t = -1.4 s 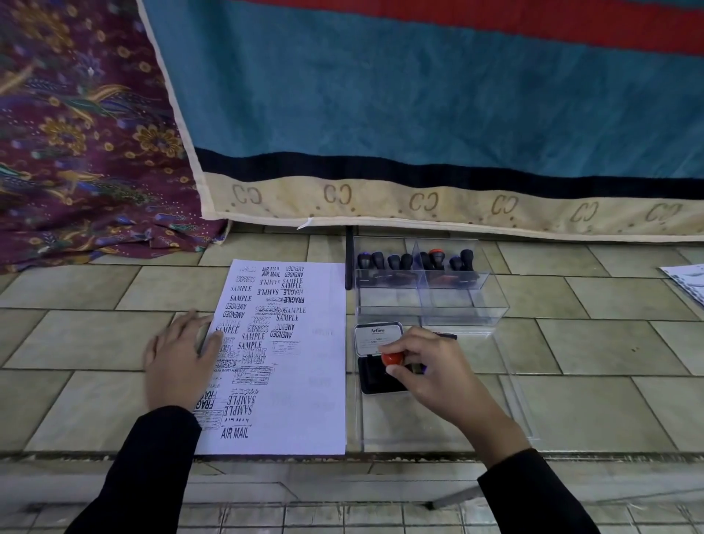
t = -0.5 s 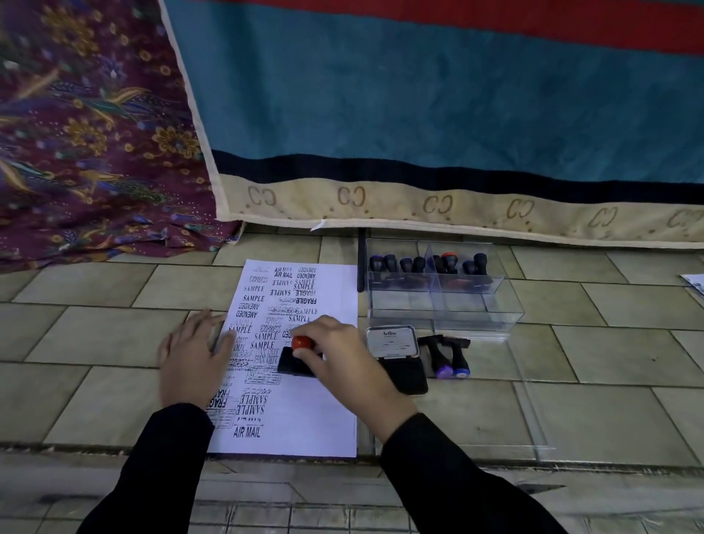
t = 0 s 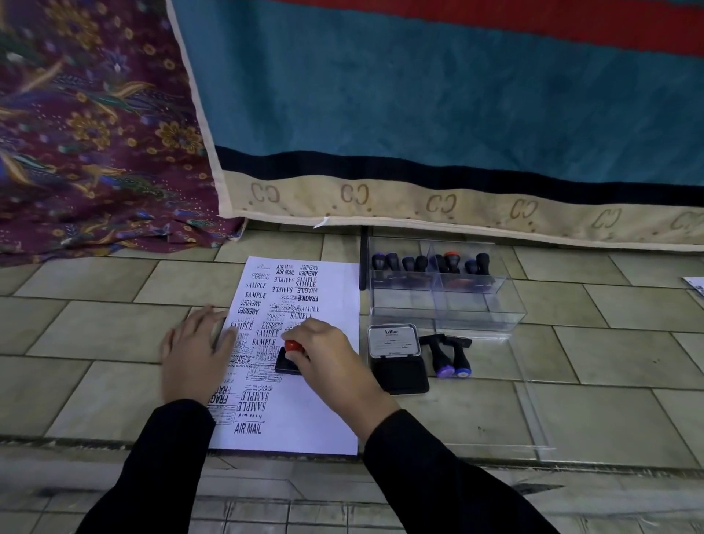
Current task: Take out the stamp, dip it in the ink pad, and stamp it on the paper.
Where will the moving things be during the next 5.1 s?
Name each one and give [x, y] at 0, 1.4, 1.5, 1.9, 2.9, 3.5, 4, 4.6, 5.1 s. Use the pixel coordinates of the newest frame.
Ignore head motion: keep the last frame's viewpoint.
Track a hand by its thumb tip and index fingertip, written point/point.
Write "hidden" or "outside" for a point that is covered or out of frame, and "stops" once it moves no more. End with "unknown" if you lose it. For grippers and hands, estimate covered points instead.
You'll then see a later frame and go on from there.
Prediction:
red-capped rubber stamp: [292, 356] [478, 305] [500, 328] [498, 358] hidden hidden hidden [490, 354] [490, 354]
purple-capped rubber stamp: [378, 264] [378, 264] [378, 264] [378, 264] [378, 264] [379, 260] [392, 252] [407, 317] [403, 361]
right hand: [293, 344]/[285, 331] [484, 320]/[488, 295] [504, 343]/[507, 322] [503, 389]/[501, 375] [389, 255]/[386, 258] [382, 258]/[383, 255] [388, 249]/[393, 233] [402, 319]/[404, 298] [394, 365]/[395, 349]

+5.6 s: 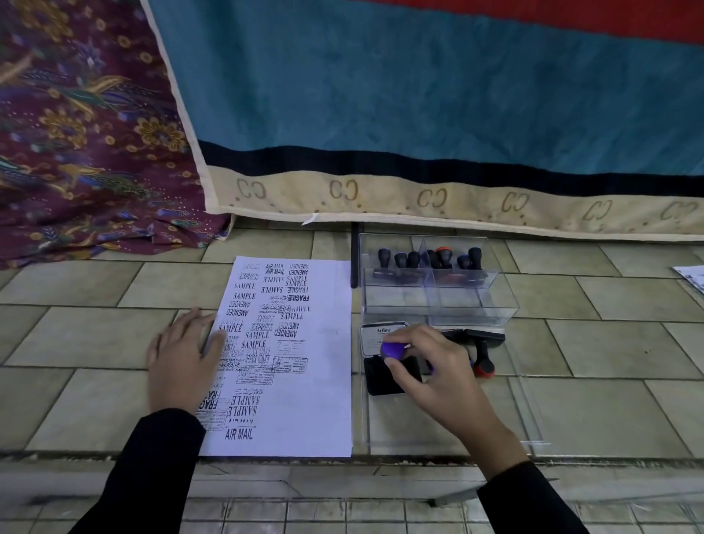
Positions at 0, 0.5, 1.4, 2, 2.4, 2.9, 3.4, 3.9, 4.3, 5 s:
purple-capped rubber stamp: [393, 360] [288, 361] [286, 369] [286, 366] [352, 338] [392, 361] [397, 361] [389, 352] [290, 373] [282, 383]
right hand: [388, 355]/[384, 339] [279, 361]/[281, 337] [280, 371]/[280, 348] [281, 365]/[281, 338] [345, 338]/[343, 321] [385, 363]/[384, 347] [388, 362]/[389, 347] [383, 353]/[382, 341] [283, 374]/[286, 353] [279, 387]/[278, 376]

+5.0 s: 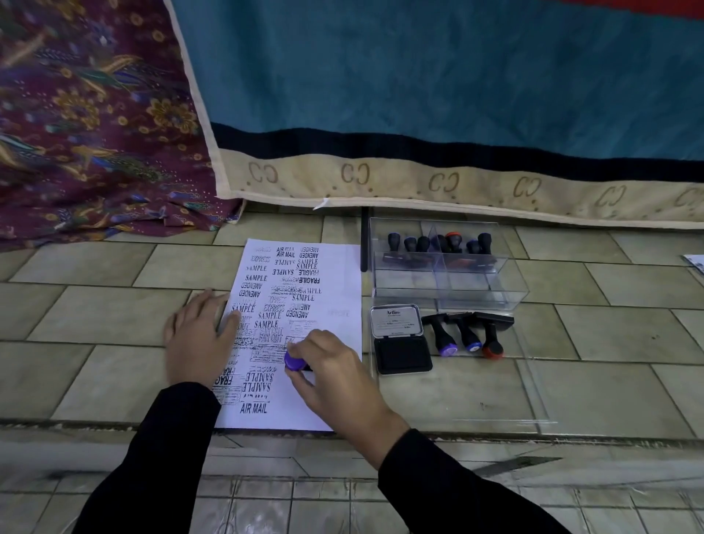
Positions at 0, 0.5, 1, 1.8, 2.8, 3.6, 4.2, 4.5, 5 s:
purple-capped rubber stamp: [295, 362] [320, 341] [442, 376] [455, 378] [447, 379] stops
blue-capped rubber stamp: [394, 246] [394, 246] [394, 246] [394, 246] [394, 246] [395, 242] [404, 242] [403, 321] [403, 341]
right hand: [293, 365]/[292, 354] [311, 340]/[316, 315] [434, 383]/[434, 364] [448, 403]/[447, 388] [419, 241]/[412, 237] [392, 238]/[393, 232] [402, 238]/[406, 219] [399, 321]/[398, 300] [398, 341]/[400, 329]

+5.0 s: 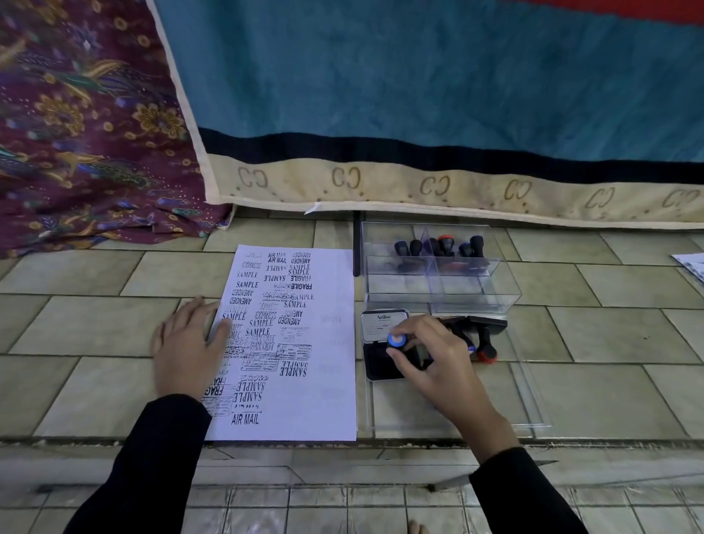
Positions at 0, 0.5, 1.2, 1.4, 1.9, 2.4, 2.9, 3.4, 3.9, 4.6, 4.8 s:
blue-capped rubber stamp: [396, 348] [390, 346] [284, 369] [280, 373] [282, 372] [390, 332] [391, 346] [389, 343] [281, 383] [275, 394] [276, 383]
right hand: [392, 347]/[393, 335] [383, 343]/[387, 333] [280, 366]/[284, 360] [276, 370]/[279, 363] [276, 370]/[280, 364] [386, 328]/[388, 317] [385, 342]/[386, 336] [382, 342]/[384, 333] [275, 378]/[283, 373] [274, 384]/[277, 386] [274, 378]/[276, 375]

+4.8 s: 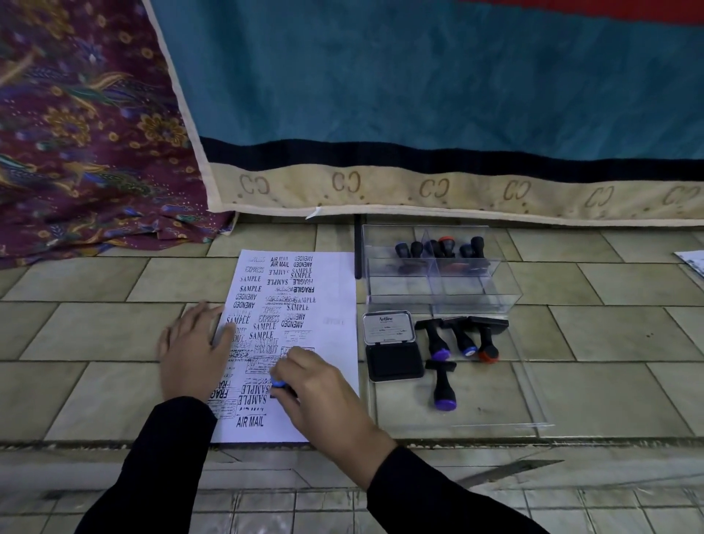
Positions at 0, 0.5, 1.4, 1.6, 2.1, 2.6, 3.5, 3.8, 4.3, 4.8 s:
blue-capped rubber stamp: [279, 385] [402, 316] [474, 377] [474, 378] [489, 377] [469, 381] stops
blue-capped rubber stamp with orange dot: [403, 253] [403, 253] [403, 253] [403, 253] [403, 253] [403, 253] [403, 253] [404, 253] [405, 224] [390, 321]
right hand: [278, 381]/[279, 377] [405, 326]/[402, 310] [471, 405]/[472, 395] [472, 405]/[473, 392] [484, 405]/[486, 390] [468, 408]/[468, 401] [408, 249]/[403, 239] [407, 250]/[405, 238] [403, 219]/[408, 204] [386, 318]/[386, 301]

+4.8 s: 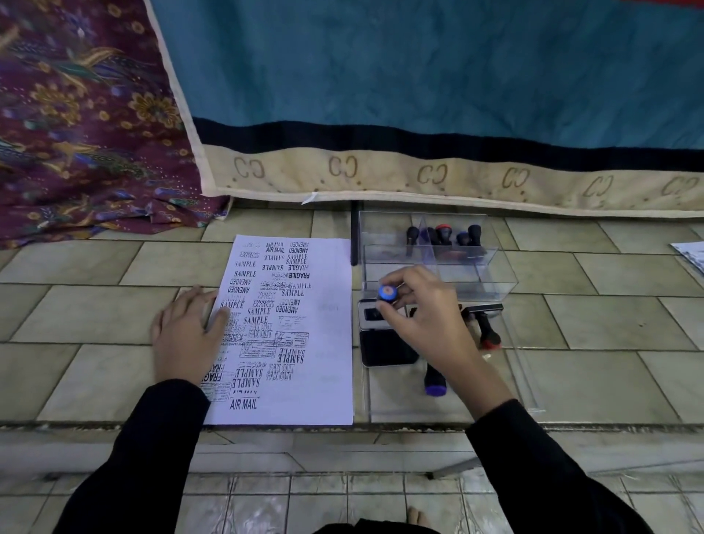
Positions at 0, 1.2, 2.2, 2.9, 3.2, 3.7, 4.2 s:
blue-capped rubber stamp with orange dot: [384, 304] [313, 351] [269, 385] [382, 332] [384, 333] [387, 333] [287, 377]
right hand: [381, 303]/[381, 286] [311, 348]/[317, 339] [271, 379]/[272, 375] [379, 327]/[384, 324] [381, 330]/[385, 326] [382, 330]/[386, 327] [281, 372]/[291, 363]

